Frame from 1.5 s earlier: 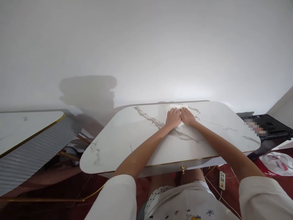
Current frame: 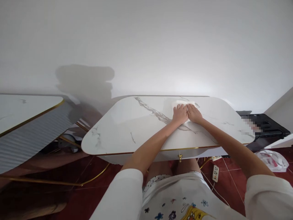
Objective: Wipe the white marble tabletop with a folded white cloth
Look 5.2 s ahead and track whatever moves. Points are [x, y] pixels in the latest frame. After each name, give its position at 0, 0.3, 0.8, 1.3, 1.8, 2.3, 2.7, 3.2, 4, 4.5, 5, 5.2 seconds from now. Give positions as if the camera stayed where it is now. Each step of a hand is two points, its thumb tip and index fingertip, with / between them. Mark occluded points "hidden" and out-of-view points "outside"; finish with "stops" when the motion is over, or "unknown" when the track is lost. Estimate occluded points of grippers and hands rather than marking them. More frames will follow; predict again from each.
folded white cloth: [184, 110] [181, 103] [177, 97] [182, 98] [185, 104] [184, 117] [186, 129] [196, 126] [185, 102] [182, 97] [187, 98] [189, 99]
left hand: [186, 111]/[188, 108] [182, 105]/[183, 102] [180, 99]/[181, 96] [184, 99]/[185, 97] [186, 106]/[187, 104] [187, 119]/[188, 115] [189, 134]/[190, 126] [198, 129]/[199, 122] [186, 103]/[188, 101] [186, 99]/[186, 97] [190, 98]/[190, 96] [191, 100]/[192, 97]
right hand: [187, 110]/[186, 105] [183, 104]/[182, 100] [181, 99]/[179, 96] [186, 99]/[184, 97] [188, 105]/[187, 102] [188, 118]/[187, 112] [191, 132]/[189, 123] [199, 127]/[196, 119] [188, 103]/[187, 100] [186, 98]/[185, 95] [190, 98]/[188, 96] [192, 100]/[191, 97]

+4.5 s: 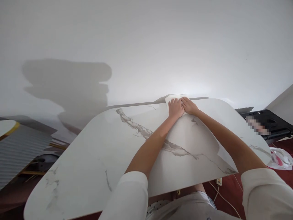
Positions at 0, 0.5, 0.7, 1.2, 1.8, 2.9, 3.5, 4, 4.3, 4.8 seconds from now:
folded white cloth: [177, 103] [183, 102] [185, 104] [188, 116] [194, 140] [193, 110] [190, 102] [197, 104] [201, 110] [206, 123]
left hand: [181, 104]/[181, 101] [186, 104]/[186, 100] [188, 106]/[188, 101] [192, 118]/[192, 112] [199, 148]/[198, 136] [198, 114]/[197, 109] [195, 104]/[194, 101] [202, 105]/[201, 102] [206, 112]/[205, 107] [212, 127]/[209, 120]
right hand: [182, 103]/[180, 99] [186, 103]/[184, 99] [189, 105]/[187, 100] [192, 115]/[190, 109] [199, 143]/[196, 131] [197, 111]/[194, 106] [195, 102]/[191, 99] [202, 104]/[199, 100] [205, 110]/[202, 105] [210, 124]/[205, 116]

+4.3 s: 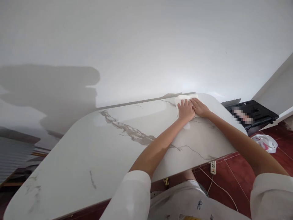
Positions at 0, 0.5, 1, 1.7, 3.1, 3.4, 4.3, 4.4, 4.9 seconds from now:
folded white cloth: [188, 105] [192, 117] [198, 134] [197, 115] [188, 96] [192, 99] [204, 124] [206, 127] [214, 127]
left hand: [192, 106]/[191, 102] [196, 121]/[195, 114] [207, 142]/[202, 130] [205, 120]/[203, 113] [194, 97]/[193, 94] [198, 100]/[196, 97] [214, 130]/[209, 120] [216, 133]/[211, 123] [226, 135]/[220, 124]
right hand: [192, 105]/[189, 100] [196, 118]/[192, 111] [205, 137]/[198, 126] [204, 117]/[199, 111] [194, 96]/[191, 92] [198, 99]/[195, 95] [212, 128]/[205, 119] [213, 130]/[206, 121] [223, 131]/[214, 122]

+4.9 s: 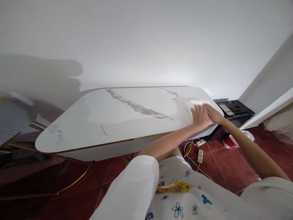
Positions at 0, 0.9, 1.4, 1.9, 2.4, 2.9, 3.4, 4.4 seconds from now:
folded white cloth: [200, 110] [194, 97] [188, 93] [189, 89] [195, 94] [199, 101] [203, 109] [203, 97]
left hand: [207, 114]/[204, 108] [198, 98]/[198, 95] [192, 93]/[191, 89] [193, 89]/[193, 87] [199, 94]/[199, 91] [205, 103]/[204, 98] [210, 113]/[208, 106] [209, 97]/[207, 94]
right hand: [206, 113]/[200, 107] [199, 98]/[196, 94] [192, 93]/[190, 90] [193, 88]/[191, 86] [199, 94]/[196, 91] [204, 103]/[201, 99] [208, 112]/[203, 106] [208, 95]/[204, 93]

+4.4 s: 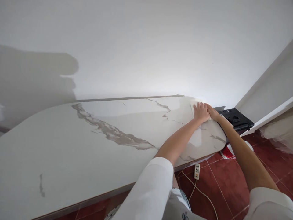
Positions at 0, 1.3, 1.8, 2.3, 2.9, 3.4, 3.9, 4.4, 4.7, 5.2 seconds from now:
folded white cloth: [201, 110] [159, 104] [129, 111] [36, 176] outside [1, 141] [40, 111] [66, 105] [62, 113] [25, 147]
left hand: [207, 111]/[206, 106] [156, 106]/[159, 102] [125, 113]/[131, 106] [45, 173]/[68, 149] outside outside/[9, 136] [29, 116]/[41, 110] [63, 108]/[71, 105] [57, 117]/[68, 113] [10, 158]/[34, 144]

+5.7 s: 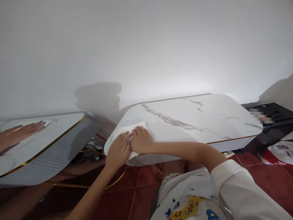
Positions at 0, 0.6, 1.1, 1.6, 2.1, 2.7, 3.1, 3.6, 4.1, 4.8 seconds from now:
folded white cloth: [130, 137] [149, 117] [145, 107] [147, 103] [153, 104] [152, 118] [147, 132] [153, 135] [161, 118] [156, 104]
left hand: [130, 143]/[135, 134] [148, 119]/[150, 116] [145, 108]/[146, 105] [148, 103]/[149, 102] [153, 106]/[155, 104] [148, 120]/[152, 115] [144, 134]/[148, 128] [153, 139]/[156, 131] [160, 120]/[163, 117] [157, 106]/[158, 103]
right hand: [131, 138]/[133, 130] [151, 117]/[150, 113] [147, 106]/[146, 103] [149, 102]/[148, 101] [155, 104]/[155, 101] [151, 118]/[152, 113] [146, 132]/[148, 124] [155, 135]/[155, 127] [163, 117]/[162, 113] [159, 104]/[158, 103]

